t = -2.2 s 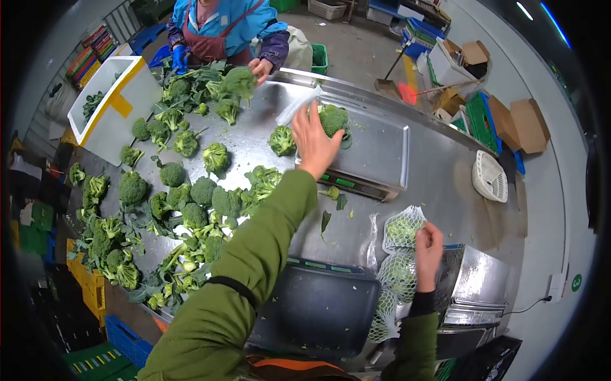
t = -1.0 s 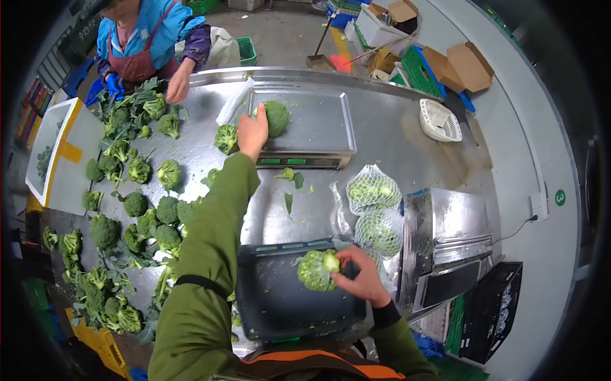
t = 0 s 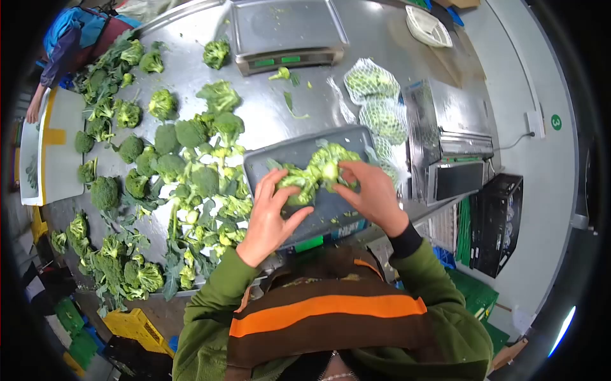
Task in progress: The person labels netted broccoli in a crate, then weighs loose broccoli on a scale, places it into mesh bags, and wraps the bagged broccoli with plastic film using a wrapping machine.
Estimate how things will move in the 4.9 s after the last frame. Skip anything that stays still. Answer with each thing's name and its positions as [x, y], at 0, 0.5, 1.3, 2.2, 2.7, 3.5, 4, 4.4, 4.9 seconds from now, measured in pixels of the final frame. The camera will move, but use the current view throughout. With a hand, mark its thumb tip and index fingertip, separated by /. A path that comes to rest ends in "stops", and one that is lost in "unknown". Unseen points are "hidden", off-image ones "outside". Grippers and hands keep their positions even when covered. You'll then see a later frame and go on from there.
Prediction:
broccoli head: [334, 164] [339, 176] [339, 176] [339, 176] [339, 176] [339, 176] [339, 176] hidden hidden
white foam mesh sleeve: [219, 21] [211, 21] [237, 76] [322, 213] [325, 215] [336, 171] [316, 170] [335, 220] [411, 249]
left hand: [305, 209]/[295, 189] [192, 41]/[192, 42] [221, 107]/[219, 105] [283, 214]/[297, 193] [374, 246]/[364, 237] [338, 211]/[338, 192] [276, 158]/[278, 166] [310, 257]/[309, 214] [414, 242]/[406, 233]
right hand: [340, 186]/[345, 165] [375, 163]/[378, 148] [243, 143]/[248, 113] [381, 269]/[373, 262] [350, 233]/[342, 218] [362, 189]/[358, 170] [343, 144]/[345, 156] [365, 237]/[359, 200] [430, 261]/[416, 244]

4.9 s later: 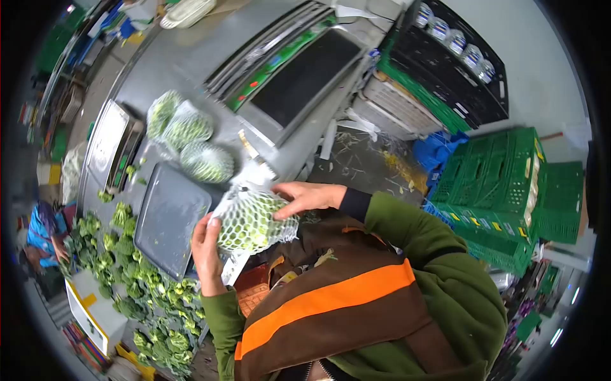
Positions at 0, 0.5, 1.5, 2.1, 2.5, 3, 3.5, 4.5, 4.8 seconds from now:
white foam mesh sleeve: [251, 219] [299, 84] [246, 15] [246, 15] [246, 15] [244, 17] [266, 18] [341, 86] [344, 110]
clear plastic film sheet: hidden hidden [275, 41] [278, 36] [274, 8] [243, 17] [267, 17] [337, 74] [331, 101]
left hand: [214, 222]/[215, 215] [280, 67]/[265, 60] [201, 51]/[197, 57] [238, 63]/[239, 59] [229, 38]/[227, 40] [209, 24]/[209, 11] [246, 21]/[240, 11] [304, 102]/[315, 110] [327, 118]/[328, 125]
right hand: [277, 217]/[269, 203] [330, 89]/[324, 87] [317, 3]/outside [304, 11]/[301, 10] outside outside [286, 5]/outside [370, 42]/[378, 47] [355, 89]/[355, 93]

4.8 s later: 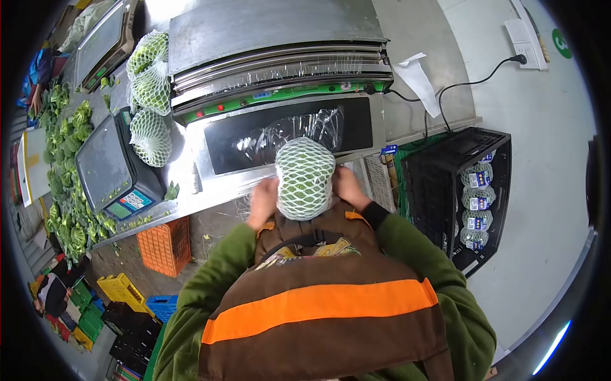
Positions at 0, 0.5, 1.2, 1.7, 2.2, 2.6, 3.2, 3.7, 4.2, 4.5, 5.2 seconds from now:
white foam mesh sleeve: [305, 177] [313, 209] [347, 179] [430, 137] [428, 105] [413, 109] [401, 106] stops
broccoli in white mesh: [149, 52] [149, 52] [149, 52] [149, 52] [149, 52] [149, 52] [149, 52] [149, 52] [129, 18] outside [279, 4]
clear plastic film sheet: [302, 160] [302, 190] [346, 179] [428, 137] [424, 106] [408, 111] [400, 112] stops
left hand: [276, 180]/[275, 183] [294, 160]/[316, 160] [287, 167]/[310, 150] [407, 150]/[407, 118] [353, 106]/[354, 98] [329, 96]/[329, 88] [217, 86]/[218, 76] [127, 68]/[116, 73] [113, 30]/[112, 29] outside [194, 80]/[198, 71]
right hand: [329, 173]/[328, 174] [315, 190]/[301, 186] [371, 138]/[337, 135] [422, 136]/[425, 132] [421, 110]/[427, 104] [408, 119]/[412, 109] [439, 97]/[439, 91] [144, 32]/[142, 13] [139, 26]/outside outside [355, 57]/[356, 51]

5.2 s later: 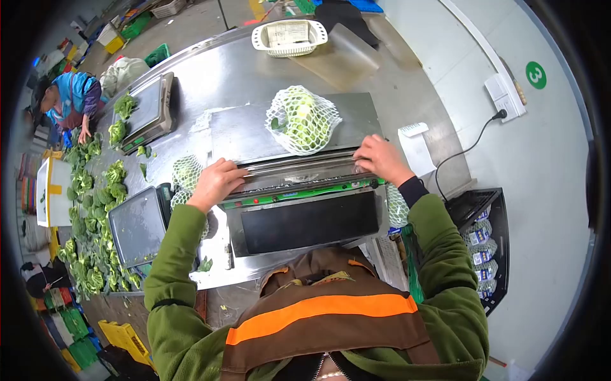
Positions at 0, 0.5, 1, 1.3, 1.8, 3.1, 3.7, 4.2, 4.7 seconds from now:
broccoli in white mesh: [303, 119] [303, 119] [304, 125] [309, 186] [323, 247] [333, 279] [347, 278] [417, 210] [426, 178]
clear plastic film sheet: [301, 171] [297, 92] [301, 121] [313, 189] [328, 236] [324, 258] [347, 273] [426, 211] [429, 178]
left hand: [239, 181]/[243, 174] [228, 75]/[227, 75] [276, 129]/[292, 99] [286, 213]/[292, 187] [285, 258]/[288, 263] [314, 261]/[325, 254] [321, 252]/[321, 236] [398, 227]/[390, 189] [352, 216]/[354, 206]
right hand: [362, 163]/[363, 158] [381, 66]/[379, 70] [320, 128]/[312, 102] [338, 202]/[337, 185] [364, 245]/[363, 250] [359, 211]/[353, 215] [335, 261]/[334, 255] [401, 237]/[417, 208] [415, 194]/[437, 178]

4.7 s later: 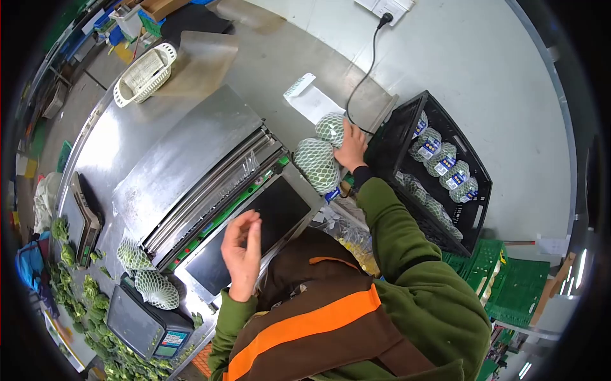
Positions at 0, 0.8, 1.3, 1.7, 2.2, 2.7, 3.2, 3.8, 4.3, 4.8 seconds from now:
broccoli in white mesh: [135, 255] [133, 258] [117, 242] [136, 160] [162, 164] [162, 164] [161, 161] [195, 208] [263, 251] [275, 261]
clear plastic film sheet: hidden hidden hidden hidden [202, 205] [191, 217] [167, 168] [192, 216] [252, 244] [262, 253]
left hand: [256, 225]/[253, 214] [134, 283]/[130, 282] [97, 248]/[105, 242] [106, 158]/[116, 160] [130, 227]/[127, 227] [163, 262]/[161, 261] [131, 163]/[125, 151] [183, 236]/[181, 214] [229, 280]/[246, 279] [236, 288]/[246, 294]
right hand: [333, 149]/[346, 120] [120, 261]/[104, 235] [109, 251]/[98, 224] [136, 165]/[146, 141] [256, 150]/[258, 138] [244, 182]/[247, 177] [177, 123]/[164, 107] [212, 216]/[193, 183] [291, 228]/[289, 235] [296, 230]/[304, 230]

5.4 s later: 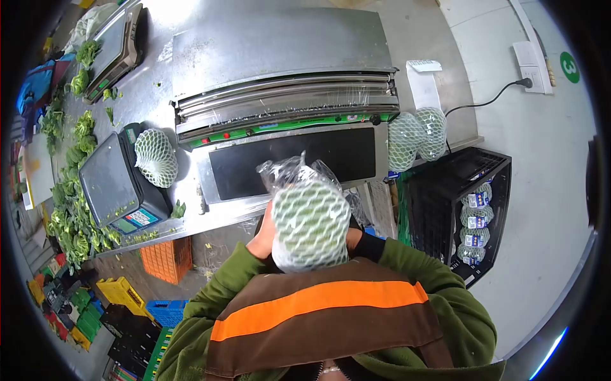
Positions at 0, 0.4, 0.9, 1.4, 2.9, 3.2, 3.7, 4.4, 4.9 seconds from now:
broccoli in white mesh: [310, 222] [324, 231] [348, 265] [311, 227] hidden hidden hidden hidden hidden
broccoli in white mesh: [156, 157] [156, 157] [156, 157] [156, 157] [174, 150] [173, 151] [156, 77] [283, 37] [278, 35]
clear plastic film sheet: [307, 205] [321, 213] [357, 254] [320, 231] hidden hidden hidden hidden hidden
left hand: [295, 209]/[305, 199] [305, 214]/[319, 209] [344, 213]/[341, 175] [302, 209]/[320, 193] [169, 161]/[160, 172] [162, 167]/[159, 170] [126, 116]/[119, 118] [278, 48]/[258, 61] [182, 110]/[181, 107]
right hand: [307, 232]/[295, 218] [350, 159]/[346, 143] [378, 210]/[387, 191] [346, 223]/[339, 203] [139, 114]/[136, 95] [143, 141]/[154, 126] [158, 42]/[147, 35] [282, 2]/[273, 2] [373, 83]/[377, 75]

